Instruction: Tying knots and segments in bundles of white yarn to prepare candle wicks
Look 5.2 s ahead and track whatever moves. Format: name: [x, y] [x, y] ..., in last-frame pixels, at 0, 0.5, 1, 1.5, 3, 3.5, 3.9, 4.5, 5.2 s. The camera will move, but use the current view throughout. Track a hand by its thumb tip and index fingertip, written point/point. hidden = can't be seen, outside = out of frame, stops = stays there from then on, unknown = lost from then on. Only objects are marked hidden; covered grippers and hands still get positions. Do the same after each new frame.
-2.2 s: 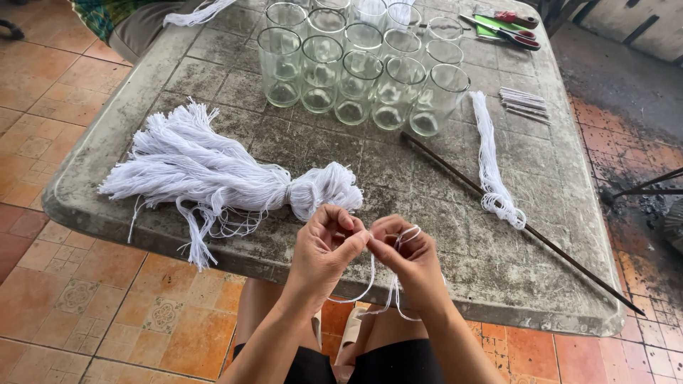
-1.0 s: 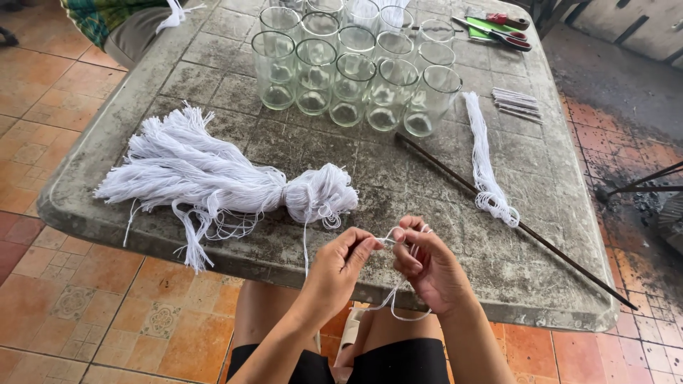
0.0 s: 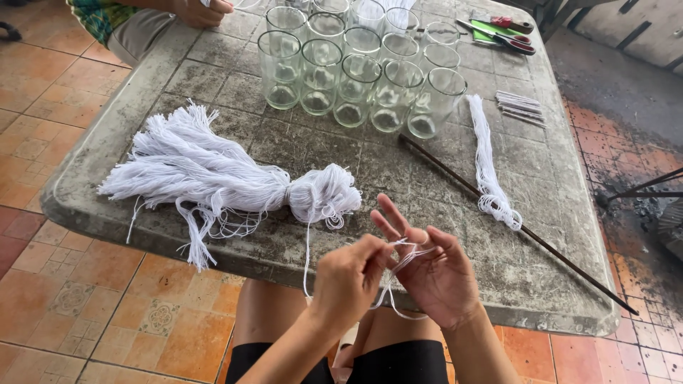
small bunch of white yarn strands: [399, 261] [398, 265] [394, 270] hidden [535, 238] [477, 223] [418, 241] [431, 248] [409, 254]
left hand: [391, 252]/[384, 260] [395, 264]/[393, 263] [404, 287]/[424, 262] [310, 220]/[309, 216] [402, 223]/[392, 235] [296, 225]/[300, 218] [310, 235]/[302, 225] [250, 227]/[245, 218] [402, 222]/[397, 221]
right hand: [428, 232]/[408, 232] [421, 237]/[408, 233] [380, 270]/[352, 255] unknown

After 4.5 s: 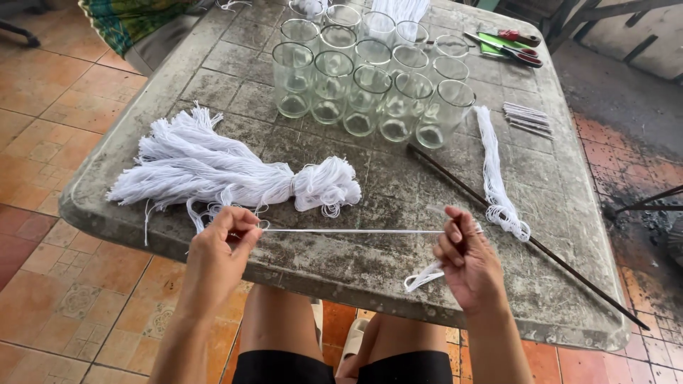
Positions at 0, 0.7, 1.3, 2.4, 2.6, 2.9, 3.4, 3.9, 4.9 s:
small bunch of white yarn strands: [440, 256] [418, 262] [422, 246] [431, 256] [424, 255] [421, 255] [421, 258] [421, 258] [423, 265]
left hand: [260, 232]/[255, 223] [413, 229]/[407, 228] [377, 207]/[371, 216] [405, 258]/[404, 273] [404, 248]/[398, 238] [392, 233]/[394, 228] [395, 234]/[391, 239] [391, 237]/[389, 244] [384, 238]/[383, 245]
right hand: [467, 217]/[448, 210] [398, 253]/[411, 271] [395, 238]/[405, 243] [410, 235]/[413, 234] [404, 237]/[407, 234] [400, 245]/[403, 246] [400, 242]/[399, 246] [396, 246]/[401, 246] [400, 246]/[393, 238]

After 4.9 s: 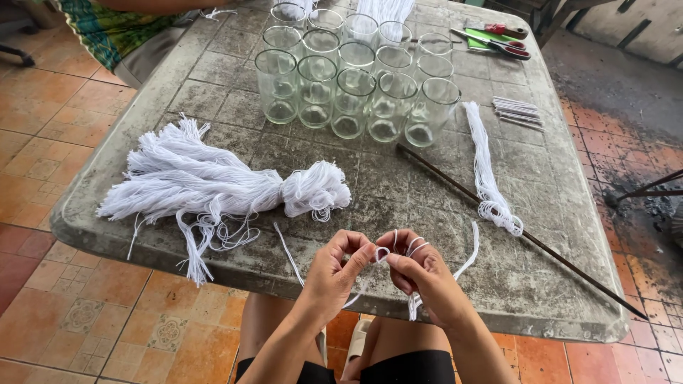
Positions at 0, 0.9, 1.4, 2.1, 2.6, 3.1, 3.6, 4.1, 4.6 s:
small bunch of white yarn strands: [412, 273] [409, 272] [407, 274] [396, 274] [397, 276] [399, 272] [407, 277] [415, 278] [409, 279]
left hand: [371, 247]/[372, 254] [367, 245]/[368, 253] [361, 241]/[361, 249] [358, 239]/[358, 248] [353, 239]/[354, 243] [353, 239]/[354, 244] [367, 242]/[364, 247] [374, 240]/[373, 245] [385, 243]/[381, 249]
right hand: [388, 255]/[381, 247] [382, 250]/[382, 257] [380, 259]/[377, 262] [366, 261]/[362, 255] [376, 256]/[379, 259] [376, 253]/[374, 256] [381, 252]/[380, 256] [396, 252]/[388, 253] [384, 248]/[383, 248]

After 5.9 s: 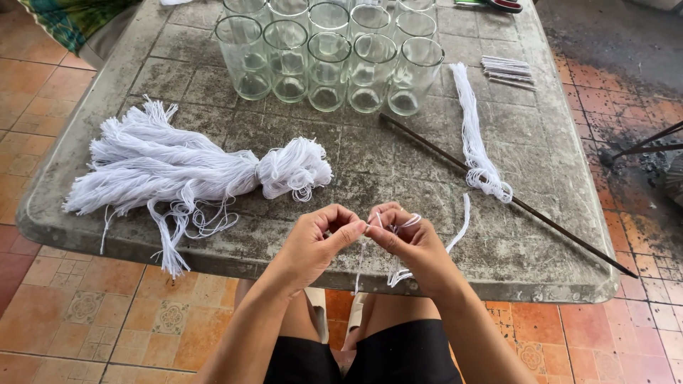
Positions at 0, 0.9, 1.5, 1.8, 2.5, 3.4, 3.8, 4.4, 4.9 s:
small bunch of white yarn strands: [399, 252] [391, 249] [393, 243] [360, 258] [401, 251] [374, 226] [374, 222] [382, 228] [379, 226]
left hand: [366, 226]/[364, 234] [360, 220]/[364, 224] [361, 258]/[365, 277] [341, 268]/[328, 222] [287, 189]/[285, 183] [278, 171]/[275, 179] [280, 172]/[276, 180] [282, 172]/[277, 179] [285, 175]/[278, 180]
right hand: [367, 231]/[369, 235] [404, 212]/[391, 222] [434, 184]/[417, 164] [406, 203]/[386, 231] [480, 192]/[467, 148] [298, 177]/[300, 171] [294, 184]/[301, 181] [309, 177]/[311, 178] [302, 195]/[306, 180]

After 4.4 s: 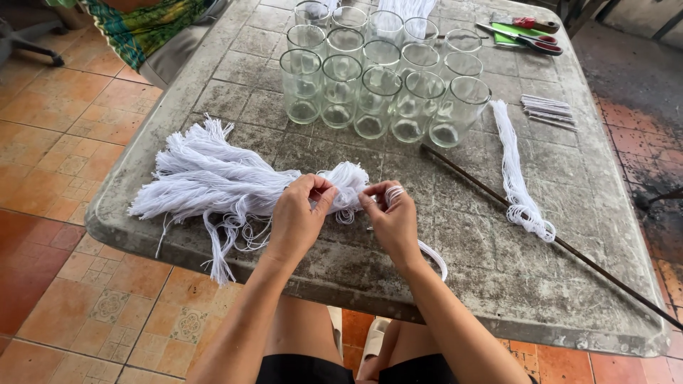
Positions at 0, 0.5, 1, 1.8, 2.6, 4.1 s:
small bunch of white yarn strands: [427, 249] [423, 247] [422, 246] [397, 215] [518, 270] [444, 256]
left hand: [335, 187]/[329, 194] [338, 191]/[331, 195] [336, 192]/[330, 197] [377, 205]/[372, 169] [446, 244]/[464, 202] [358, 251]/[353, 251]
right hand: [358, 194]/[360, 196] [349, 211]/[354, 197] [351, 200]/[354, 199] [387, 186]/[388, 188] [518, 266]/[524, 257] [365, 259]/[365, 254]

